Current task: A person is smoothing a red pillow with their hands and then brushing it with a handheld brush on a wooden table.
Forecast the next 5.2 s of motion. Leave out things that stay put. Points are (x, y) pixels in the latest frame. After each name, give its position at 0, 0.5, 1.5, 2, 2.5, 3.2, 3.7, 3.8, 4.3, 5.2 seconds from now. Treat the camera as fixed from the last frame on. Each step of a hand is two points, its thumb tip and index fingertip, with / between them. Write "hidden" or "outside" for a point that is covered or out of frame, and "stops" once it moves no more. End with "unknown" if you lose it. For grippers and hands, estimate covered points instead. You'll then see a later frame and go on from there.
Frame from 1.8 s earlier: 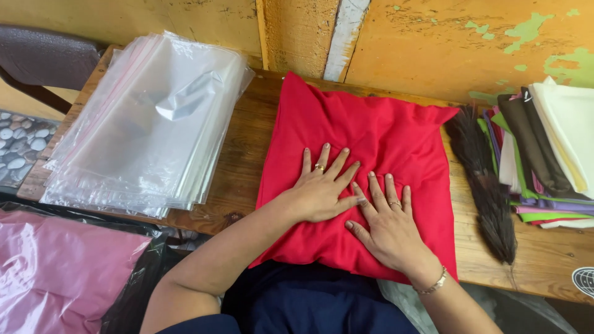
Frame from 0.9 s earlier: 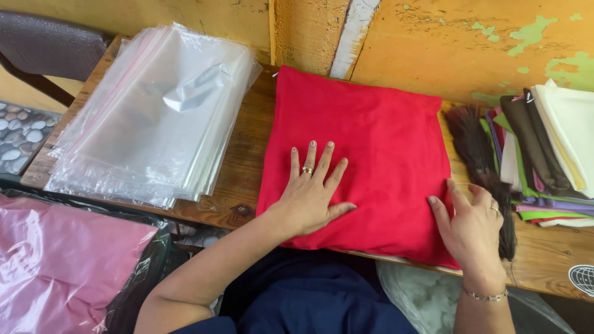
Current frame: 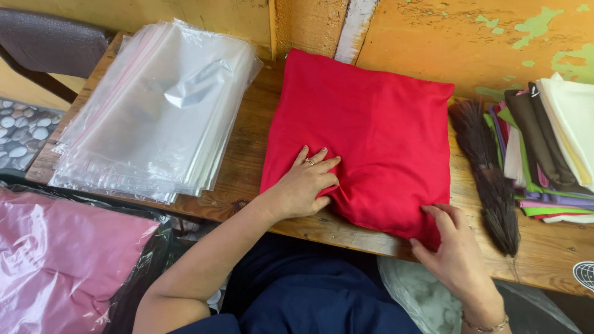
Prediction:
red pillow: (360, 144) (359, 146) (360, 145) (360, 145) (360, 145) (360, 145) (358, 141) (362, 144) (362, 147) (374, 175)
dark feather brush: (486, 176) (486, 176) (486, 176) (486, 176) (486, 176) (483, 165) (348, 151) (433, 114) (421, 118) (349, 161)
left hand: (327, 200)/(334, 189) (338, 211)/(338, 185) (378, 188)/(370, 146) (377, 189)/(368, 148) (374, 190)/(366, 150) (380, 197)/(386, 156) (377, 203)/(389, 176) (378, 202)/(389, 175) (381, 213)/(381, 188) (363, 195)/(378, 144)
right hand: (415, 242)/(425, 206) (441, 238)/(430, 222) (472, 184)/(464, 203) (401, 332)/(412, 331) outside (498, 211)/(507, 206) (420, 186)/(410, 174) (465, 164)/(465, 157) (463, 165)/(460, 158) (413, 196)/(404, 172)

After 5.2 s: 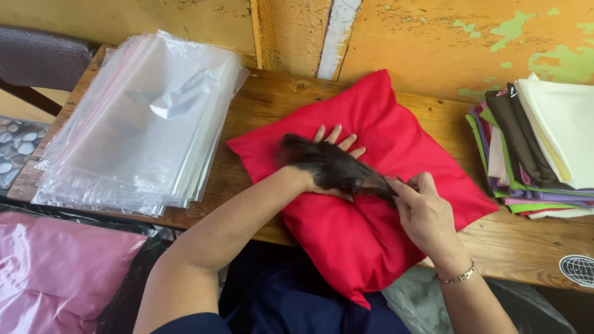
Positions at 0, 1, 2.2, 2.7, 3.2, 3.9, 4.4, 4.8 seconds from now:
red pillow: (362, 181) (350, 173) (354, 172) (354, 173) (352, 171) (341, 171) (337, 172) (345, 177)
dark feather brush: (336, 169) (375, 116) (362, 114) (453, 137) (414, 130) (354, 184) (384, 132) (302, 179)
left hand: (351, 202)/(364, 150) (356, 191)/(345, 147) (361, 196)/(362, 162) (361, 195)/(360, 159) (359, 197)/(359, 162) (322, 152)/(322, 126) (351, 192)/(336, 148) (348, 214)/(354, 171)
right hand: (400, 201)/(390, 177) (418, 184)/(412, 159) (396, 173)/(395, 144) (468, 183)/(464, 177) (447, 179)/(444, 163) (384, 247)/(382, 239) (431, 178)/(426, 167) (363, 204)/(352, 191)

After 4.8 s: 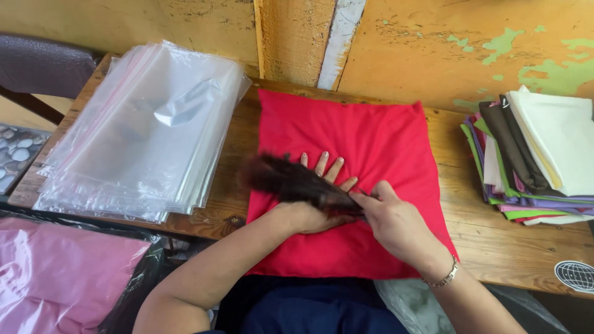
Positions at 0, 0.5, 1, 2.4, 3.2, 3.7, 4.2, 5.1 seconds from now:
red pillow: (347, 184) (352, 194) (355, 192) (357, 186) (333, 172) (334, 172) (342, 175) (342, 182)
dark feather brush: (306, 186) (401, 131) (391, 123) (333, 180) (307, 124) (325, 142) (333, 156) (436, 151)
left hand: (351, 220)/(356, 178) (359, 221)/(356, 164) (359, 221)/(360, 190) (359, 213)/(362, 179) (359, 194)/(334, 161) (328, 179)/(317, 151) (345, 199)/(322, 164) (357, 208)/(352, 155)
right hand: (366, 210)/(354, 198) (433, 195)/(432, 175) (425, 173)/(426, 160) (392, 223)/(385, 203) (383, 153)/(374, 132) (379, 187)/(368, 168) (387, 214)/(377, 192) (462, 204)/(460, 186)

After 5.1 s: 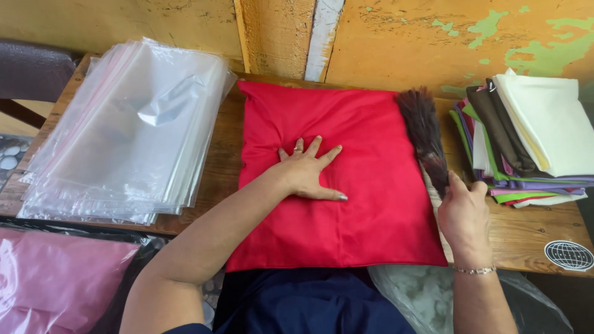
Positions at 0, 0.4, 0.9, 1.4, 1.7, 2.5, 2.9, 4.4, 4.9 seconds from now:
red pillow: (332, 174) (319, 174) (340, 187) (340, 187) (334, 177) (323, 170) (321, 171) (335, 172) (341, 174)
dark feather brush: (425, 139) (396, 149) (389, 148) (385, 144) (403, 169) (341, 159) (387, 136) (402, 120) (344, 146)
left hand: (347, 200)/(341, 147) (347, 169)/(298, 139) (343, 172)/(333, 141) (348, 177)/(333, 146) (349, 167)/(324, 134) (336, 172)/(318, 143) (336, 169)/(316, 134) (332, 166)/(321, 134) (334, 168)/(307, 137)
right hand: (452, 191)/(451, 172) (435, 204)/(431, 184) (430, 199)/(424, 184) (423, 195)/(420, 181) (398, 230)/(424, 200) (394, 207)/(387, 190) (418, 197)/(416, 177) (431, 167)/(428, 155) (396, 196)/(389, 172)

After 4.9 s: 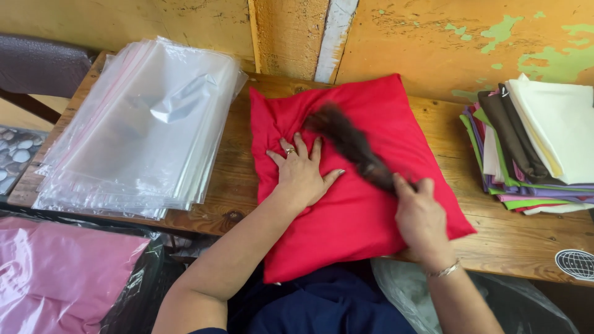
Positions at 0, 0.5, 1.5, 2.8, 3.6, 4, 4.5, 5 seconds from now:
red pillow: (349, 176) (350, 179) (356, 178) (368, 186) (363, 189) (354, 177) (355, 177) (360, 178)
dark feather brush: (353, 148) (364, 164) (322, 153) (355, 173) (444, 152) (355, 171) (321, 167) (386, 124)
left hand: (343, 170)/(316, 139) (343, 167)/(332, 138) (329, 161)/(314, 120) (328, 169)/(322, 130) (337, 168)/(312, 141) (333, 168)/(302, 143) (344, 177)/(325, 146) (360, 175)/(332, 146)
right hand: (404, 200)/(397, 176) (412, 213)/(406, 192) (379, 199)/(372, 181) (404, 226)/(396, 199) (470, 206)/(468, 188) (410, 223)/(399, 197) (379, 212)/(367, 189) (418, 186)/(417, 164)

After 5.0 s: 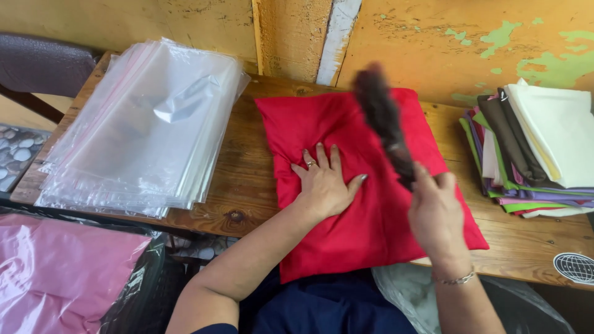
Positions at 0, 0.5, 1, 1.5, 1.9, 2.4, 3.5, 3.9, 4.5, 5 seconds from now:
red pillow: (360, 180) (374, 184) (346, 180) (362, 165) stops
dark feather brush: (386, 126) (443, 134) (386, 94) (356, 150) (402, 125) (451, 153) (316, 150) (432, 162) (402, 159) (328, 141)
left hand: (360, 177)/(332, 148) (348, 176)/(320, 154) (351, 187)/(321, 160) (347, 182)/(329, 146) (348, 182)/(331, 150) (345, 181)/(322, 151) (334, 179)/(320, 152) (342, 183)/(325, 153) (339, 183)/(323, 154) (340, 190)/(327, 155)
right hand: (418, 188)/(416, 166) (462, 178)/(464, 165) (417, 150)/(423, 136) (408, 193)/(399, 175) (431, 188)/(429, 162) (468, 196)/(468, 183) (345, 204)/(341, 179) (428, 217)/(432, 198) (409, 221)/(414, 195) (355, 202)/(351, 179)

